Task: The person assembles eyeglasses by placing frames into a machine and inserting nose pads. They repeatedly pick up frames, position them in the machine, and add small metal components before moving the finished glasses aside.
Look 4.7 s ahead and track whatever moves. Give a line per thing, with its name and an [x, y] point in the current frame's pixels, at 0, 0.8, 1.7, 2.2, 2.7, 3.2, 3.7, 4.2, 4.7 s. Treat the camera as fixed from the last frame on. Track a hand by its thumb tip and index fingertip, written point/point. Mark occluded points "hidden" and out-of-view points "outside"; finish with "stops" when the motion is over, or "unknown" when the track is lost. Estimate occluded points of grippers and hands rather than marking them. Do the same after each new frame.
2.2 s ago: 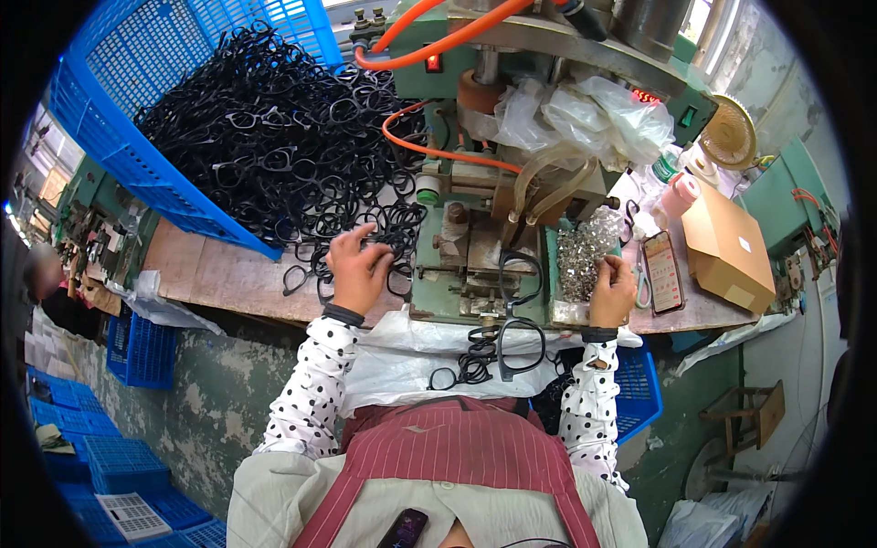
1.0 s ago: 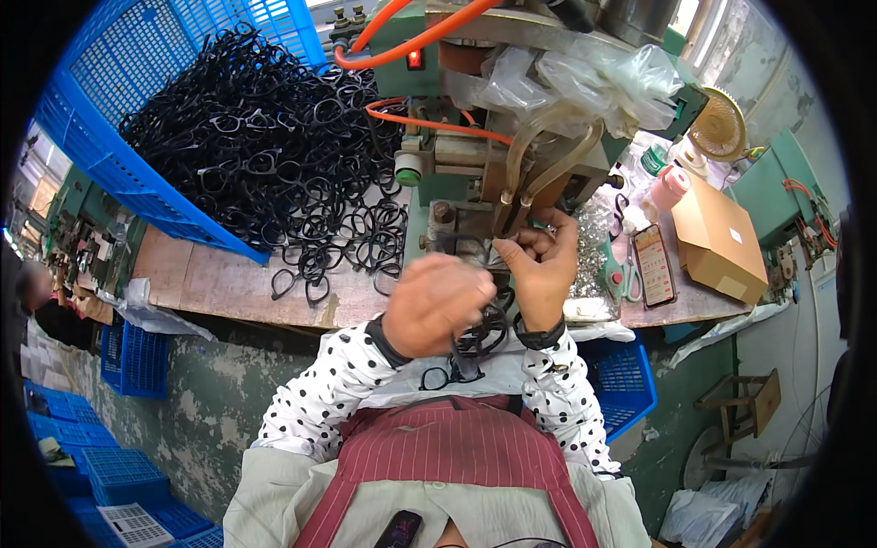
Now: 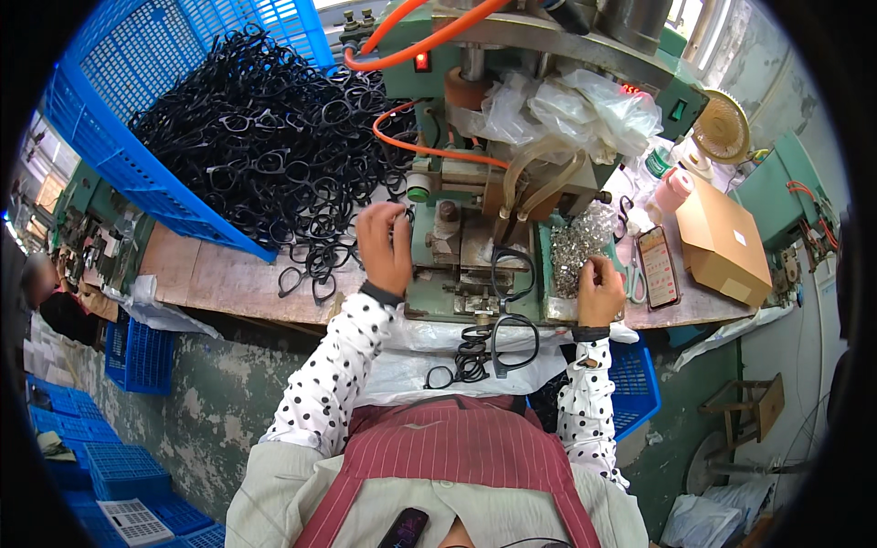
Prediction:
black eyeglass frame: [399, 222] [395, 255] [513, 310] [512, 309] [513, 309] [513, 309] [513, 309] hidden hidden
black eyeglass frame: hidden hidden hidden hidden hidden [335, 247] [398, 234] [513, 310] [526, 307]
left hand: [417, 228]/[407, 214] [404, 250]/[396, 228] [511, 331]/[537, 316] [510, 330]/[538, 315] [353, 248]/[351, 242] [357, 245]/[357, 235] [396, 238]/[402, 216] [506, 321]/[531, 308] [493, 324]/[511, 302]
right hand: [590, 262]/[592, 261] [570, 250]/[572, 239] [574, 243]/[599, 223] [584, 261]/[589, 260] [600, 260]/[602, 256] [575, 257]/[577, 245] [511, 248]/[538, 220] [587, 253]/[604, 242] [597, 259]/[599, 259]

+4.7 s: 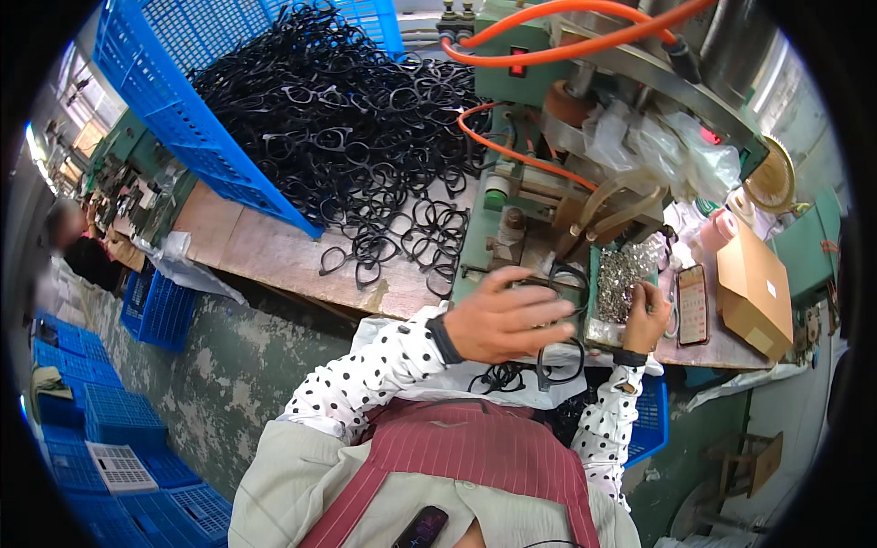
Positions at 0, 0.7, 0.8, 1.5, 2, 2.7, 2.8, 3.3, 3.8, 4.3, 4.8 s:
black eyeglass frame: [563, 323] [558, 324] [558, 324] [552, 352] hidden hidden hidden hidden hidden hidden hidden
black eyeglass frame: hidden [398, 249] [393, 245] [535, 290] [556, 320] [553, 323] [553, 323] [553, 323] [553, 323] [514, 369] hidden
black eyeglass frame: hidden hidden hidden hidden hidden hidden [424, 267] [418, 269] [458, 247] [548, 298] [563, 327]
left hand: [537, 337]/[561, 318] [398, 228]/[389, 232] [393, 224]/[386, 226] [545, 344]/[577, 333] [543, 345]/[582, 332] [460, 274]/[464, 258] [432, 277]/[446, 258] [421, 276]/[437, 272] [458, 246]/[449, 238] [530, 295]/[552, 276] [541, 332]/[575, 321]
right hand: [638, 287]/[640, 287] [635, 290]/[640, 281] [635, 289]/[639, 280] [563, 261]/[592, 239] [635, 288]/[650, 277] [638, 288]/[641, 288] [638, 287]/[642, 286] [623, 277]/[626, 268] [566, 271]/[593, 246] [561, 254]/[595, 227] [586, 258]/[615, 232]

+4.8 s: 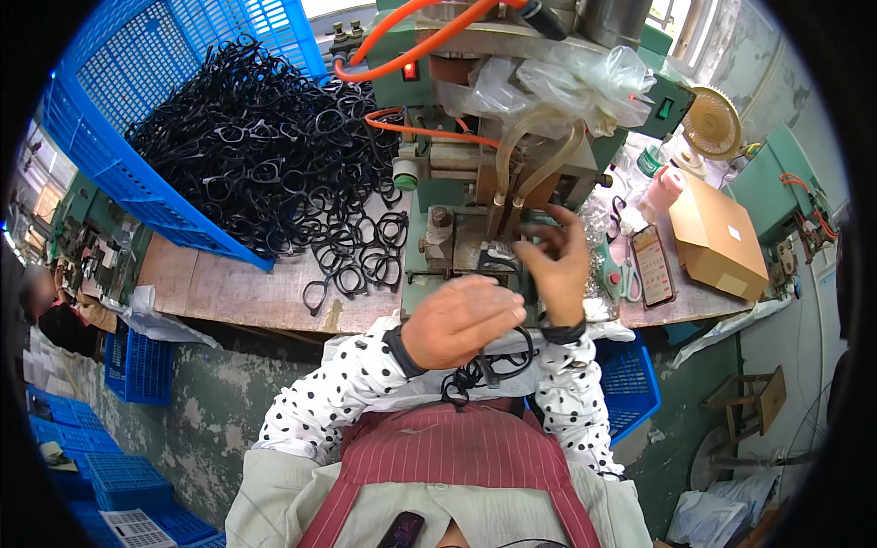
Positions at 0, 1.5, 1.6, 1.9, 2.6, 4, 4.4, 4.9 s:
black eyeglass frame: hidden [337, 237] [349, 242] [483, 270] [510, 310] [512, 315] [512, 315] hidden
black eyeglass frame: hidden hidden hidden hidden hidden [346, 239] [482, 264] [501, 319]
left hand: [490, 321]/[519, 305] [341, 240]/[338, 238] [353, 243]/[348, 240] [506, 319]/[524, 296] [501, 328]/[533, 316] [351, 233]/[346, 226] [490, 311]/[515, 291] [496, 340]/[530, 328]
right hand: [528, 243]/[554, 212] [580, 258]/[579, 249] [575, 256]/[574, 247] [514, 259]/[535, 233] [571, 247]/[591, 228] [575, 264]/[577, 255] [516, 258]/[537, 231] [509, 242]/[538, 210]

